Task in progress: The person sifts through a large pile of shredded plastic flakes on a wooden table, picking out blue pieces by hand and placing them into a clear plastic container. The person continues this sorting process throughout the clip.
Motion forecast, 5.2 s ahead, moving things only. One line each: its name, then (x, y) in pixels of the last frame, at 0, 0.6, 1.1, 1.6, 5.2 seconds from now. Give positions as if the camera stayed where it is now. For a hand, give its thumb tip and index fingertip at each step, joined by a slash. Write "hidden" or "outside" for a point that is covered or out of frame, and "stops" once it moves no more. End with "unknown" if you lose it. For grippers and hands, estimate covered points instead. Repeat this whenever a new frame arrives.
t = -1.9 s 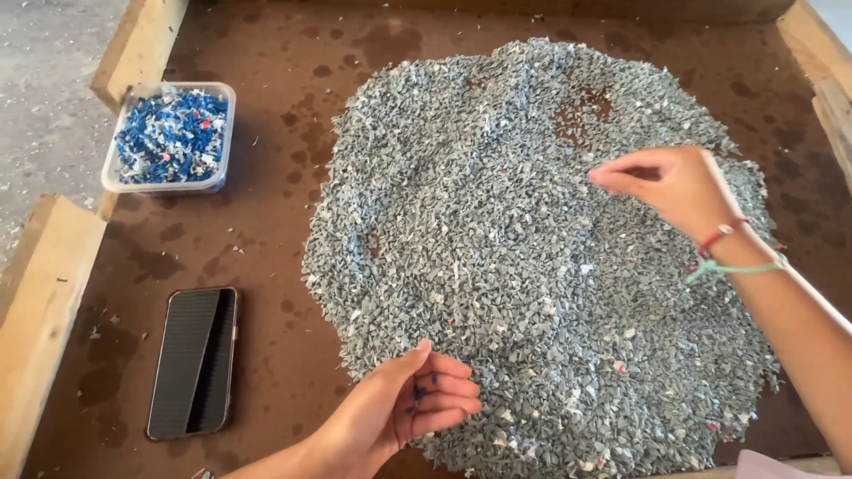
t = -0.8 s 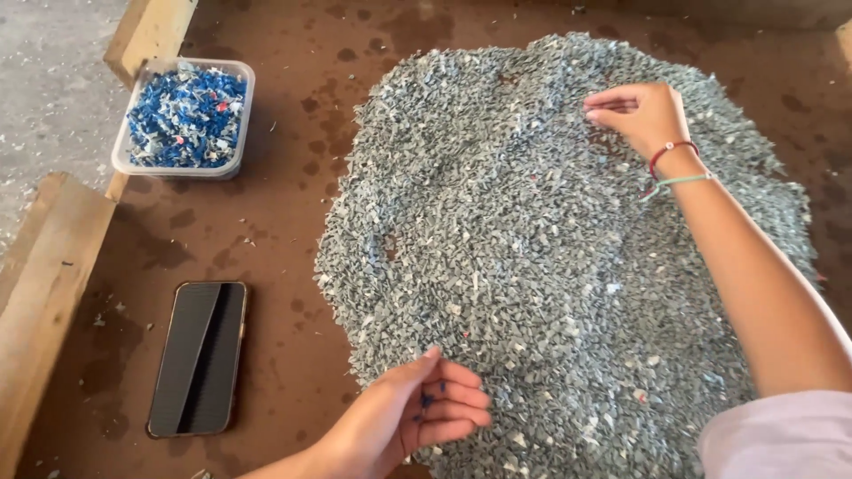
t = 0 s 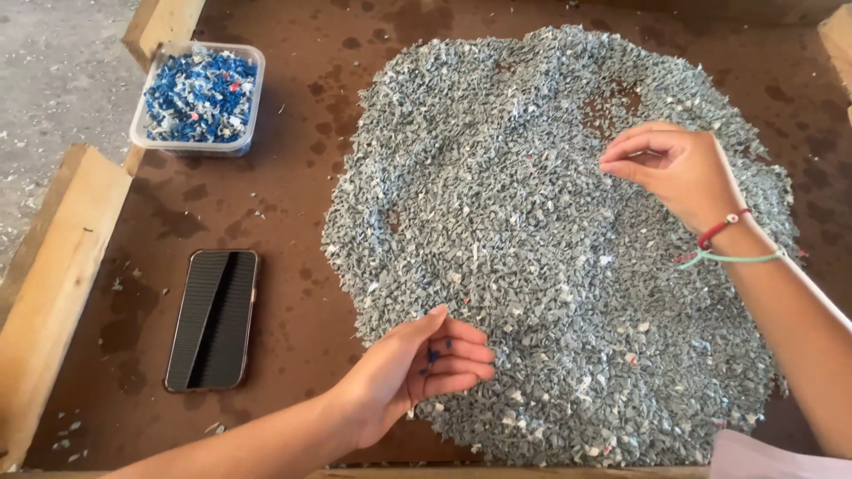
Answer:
left hand: (441, 305)/(483, 342) (441, 314)/(479, 333) (391, 243)/(372, 285) (200, 51)/(205, 64) (508, 58)/(524, 56)
right hand: (603, 168)/(603, 162) (467, 372)/(436, 350) (589, 368)/(554, 339) (642, 382)/(611, 352) unknown

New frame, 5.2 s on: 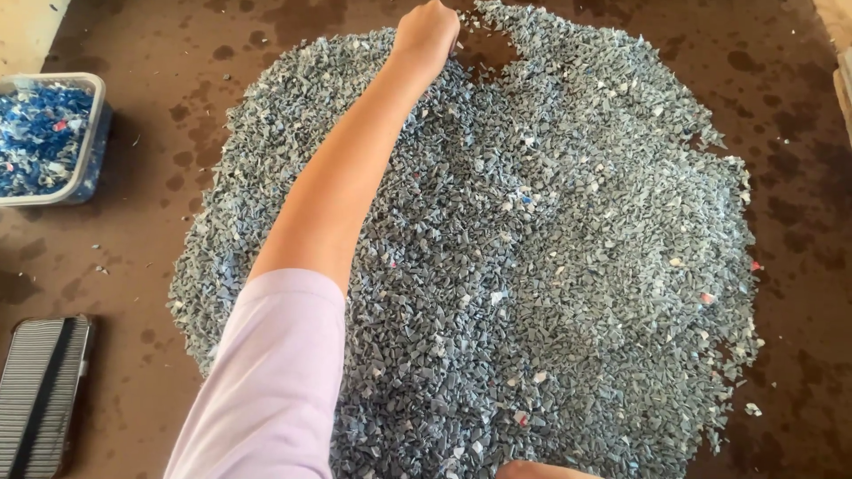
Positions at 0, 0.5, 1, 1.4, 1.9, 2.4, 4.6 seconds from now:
blue plastic flake: hidden hidden (469, 33) (423, 248) (337, 418) (318, 436) hidden

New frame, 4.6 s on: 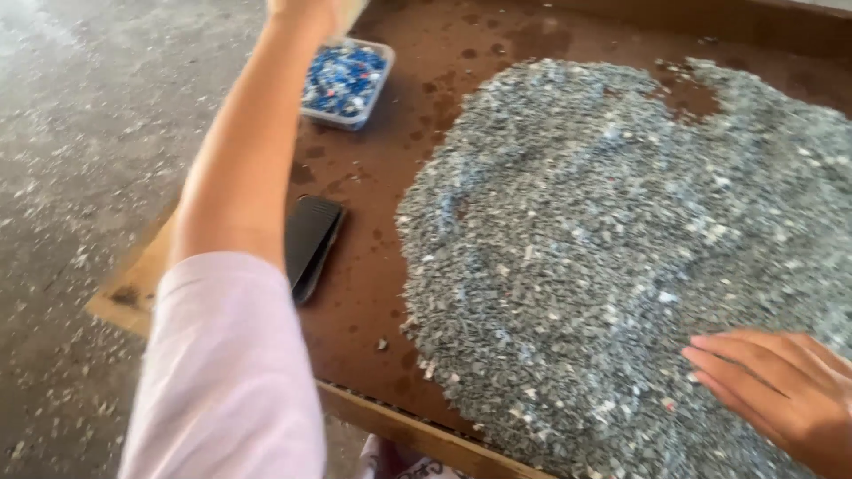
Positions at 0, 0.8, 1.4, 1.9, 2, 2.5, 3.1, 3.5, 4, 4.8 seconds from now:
small bunch of dark blue plastic flakes: hidden hidden hidden hidden hidden hidden hidden hidden (821, 352) outside
left hand: (241, 22)/(262, 28) (762, 109)/(759, 84) (819, 328)/(802, 347) (814, 168)/(816, 177) (800, 175)/(808, 181) (805, 180)/(805, 181) (799, 209)/(814, 201) (728, 268)/(756, 276) outside outside
right hand: (705, 386)/(687, 353) (680, 455)/(692, 459) (697, 473)/(673, 457) (687, 453)/(668, 443) (688, 448)/(664, 437) (702, 422)/(713, 433) (802, 297)/(758, 291) (826, 301)/(727, 295) outside/(814, 315) outside

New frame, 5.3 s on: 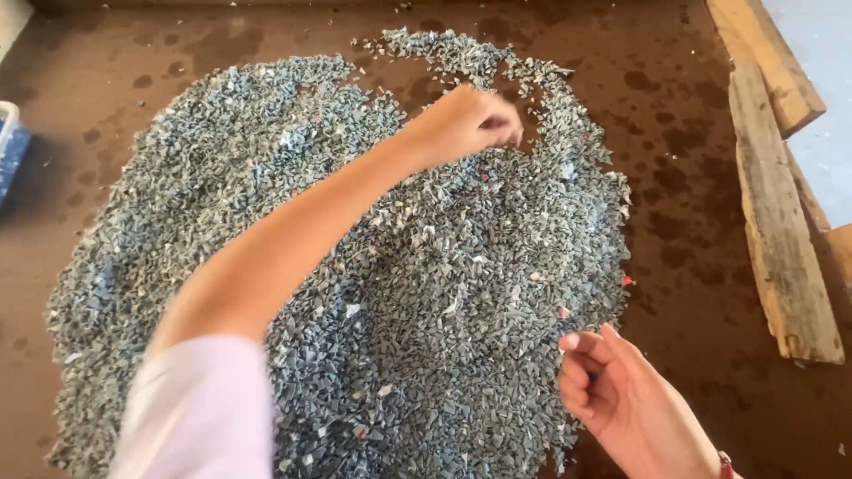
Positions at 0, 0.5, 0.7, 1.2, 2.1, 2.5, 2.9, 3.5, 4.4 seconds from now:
small bunch of dark blue plastic flakes: hidden hidden hidden (630, 326) (621, 337) (615, 338) (616, 336) (622, 348) (606, 348)
left hand: (513, 133)/(514, 148) (537, 103)/(543, 115) (528, 102)/(535, 106) (608, 136)/(610, 142) (542, 82)/(545, 88) (536, 83)/(541, 90) (517, 76)/(535, 88) (500, 81)/(519, 87) (615, 310)/(642, 319)
right hand: (605, 326)/(563, 349) (618, 316)/(572, 340) (624, 312)/(579, 336) (679, 281)/(600, 274) (676, 287)/(581, 288) (666, 285)/(573, 291) (663, 283)/(572, 289) (666, 296)/(575, 299) (635, 302)/(590, 314)

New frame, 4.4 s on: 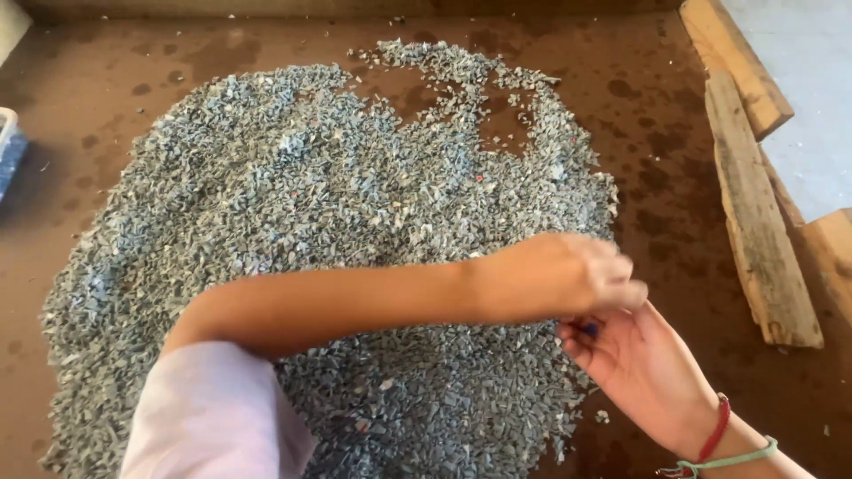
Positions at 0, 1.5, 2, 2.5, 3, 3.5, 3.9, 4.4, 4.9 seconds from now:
small bunch of dark blue plastic flakes: (590, 329) (592, 338) (585, 343) (587, 342) (588, 338) (583, 345) (579, 350) (579, 341) hidden
left hand: (597, 292)/(623, 298) (507, 111)/(498, 72) (522, 168)/(520, 168) (522, 176)/(524, 174) (521, 165)/(528, 162) (561, 345)/(559, 345) (531, 155)/(535, 157) (600, 334)/(611, 331) (578, 347)/(577, 339)
right hand: (616, 284)/(575, 297) (611, 291)/(564, 307) (600, 295)/(554, 310) (604, 294)/(555, 310) (605, 291)/(555, 307) (596, 297)/(557, 308) (597, 298)/(543, 319) (597, 288)/(567, 298) (594, 290)/(562, 302)

